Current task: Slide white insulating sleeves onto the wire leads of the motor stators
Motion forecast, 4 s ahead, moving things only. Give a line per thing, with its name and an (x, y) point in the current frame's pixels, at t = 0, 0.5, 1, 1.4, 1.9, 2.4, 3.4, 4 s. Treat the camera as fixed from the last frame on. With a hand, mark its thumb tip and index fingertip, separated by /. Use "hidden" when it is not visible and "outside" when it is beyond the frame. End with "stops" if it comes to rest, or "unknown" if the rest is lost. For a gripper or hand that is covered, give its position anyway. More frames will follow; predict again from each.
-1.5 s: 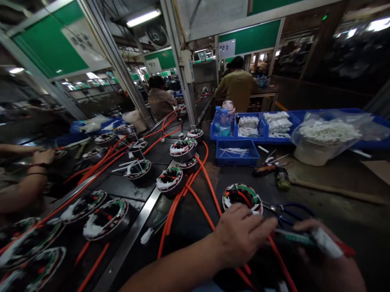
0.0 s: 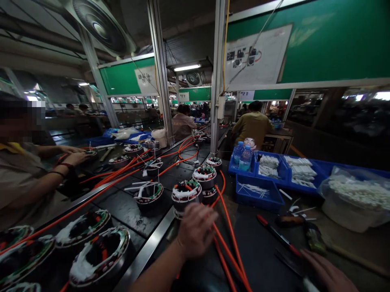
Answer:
left hand: (214, 228)/(219, 213) (242, 275)/(243, 255) (245, 279)/(243, 256) (245, 278)/(242, 257) (244, 279)/(242, 257) (243, 278)/(242, 256) (243, 279)/(242, 257) (242, 281)/(240, 258)

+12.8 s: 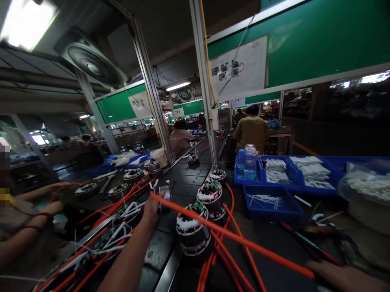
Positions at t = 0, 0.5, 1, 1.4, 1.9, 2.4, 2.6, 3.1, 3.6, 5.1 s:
motor stator with loose white leads and orange cable: hidden (235, 249) (303, 284) (300, 289) (306, 291) (308, 291) (309, 291) (309, 286) hidden outside

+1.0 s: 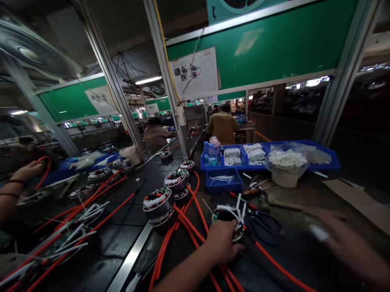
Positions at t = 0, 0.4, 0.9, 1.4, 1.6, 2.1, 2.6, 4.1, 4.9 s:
thin white insulating sleeve: hidden hidden hidden hidden hidden hidden (293, 163) (259, 263) (245, 263)
left hand: (243, 246)/(238, 227) (243, 245)/(242, 227) (242, 244)/(242, 227) (239, 237)/(241, 237) (239, 237)/(241, 235) (235, 235)/(242, 236) unknown

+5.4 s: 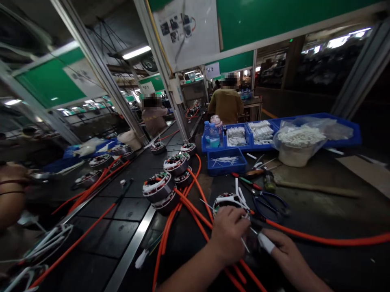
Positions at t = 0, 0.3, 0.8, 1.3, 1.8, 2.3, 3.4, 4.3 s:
motor stator with loose white leads and orange cable: (231, 211) (232, 211) (232, 210) (234, 213) (239, 214) (229, 208) (231, 212) (232, 211)
left hand: (249, 232)/(252, 227) (246, 233)/(243, 225) (244, 234)/(240, 224) (235, 239)/(238, 211) (261, 242)/(245, 226) (244, 232)/(240, 207) (235, 235)/(235, 221) (235, 231)/(233, 214)
right hand: (262, 244)/(262, 255) (244, 213)/(246, 223) (248, 222)/(245, 223) (265, 223)/(256, 203) outside (274, 200)/(267, 197) (246, 225)/(239, 221) (248, 228)/(240, 222)

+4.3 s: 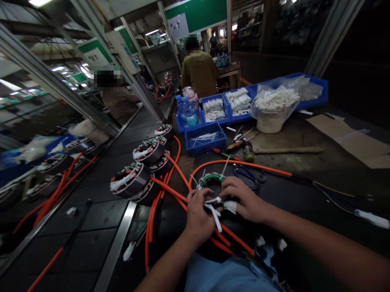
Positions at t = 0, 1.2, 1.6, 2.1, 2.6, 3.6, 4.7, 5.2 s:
left hand: (217, 209)/(213, 193) (216, 205)/(219, 192) (225, 214)/(217, 199) (220, 211)/(216, 194) (216, 223)/(219, 197) (217, 204)/(218, 205) unknown
right hand: (228, 204)/(221, 200) (240, 201)/(220, 202) (238, 204)/(223, 207) (226, 209)/(217, 208) (234, 208)/(220, 194) (228, 206)/(217, 201) (225, 112)/(222, 111) (208, 118)/(211, 116)

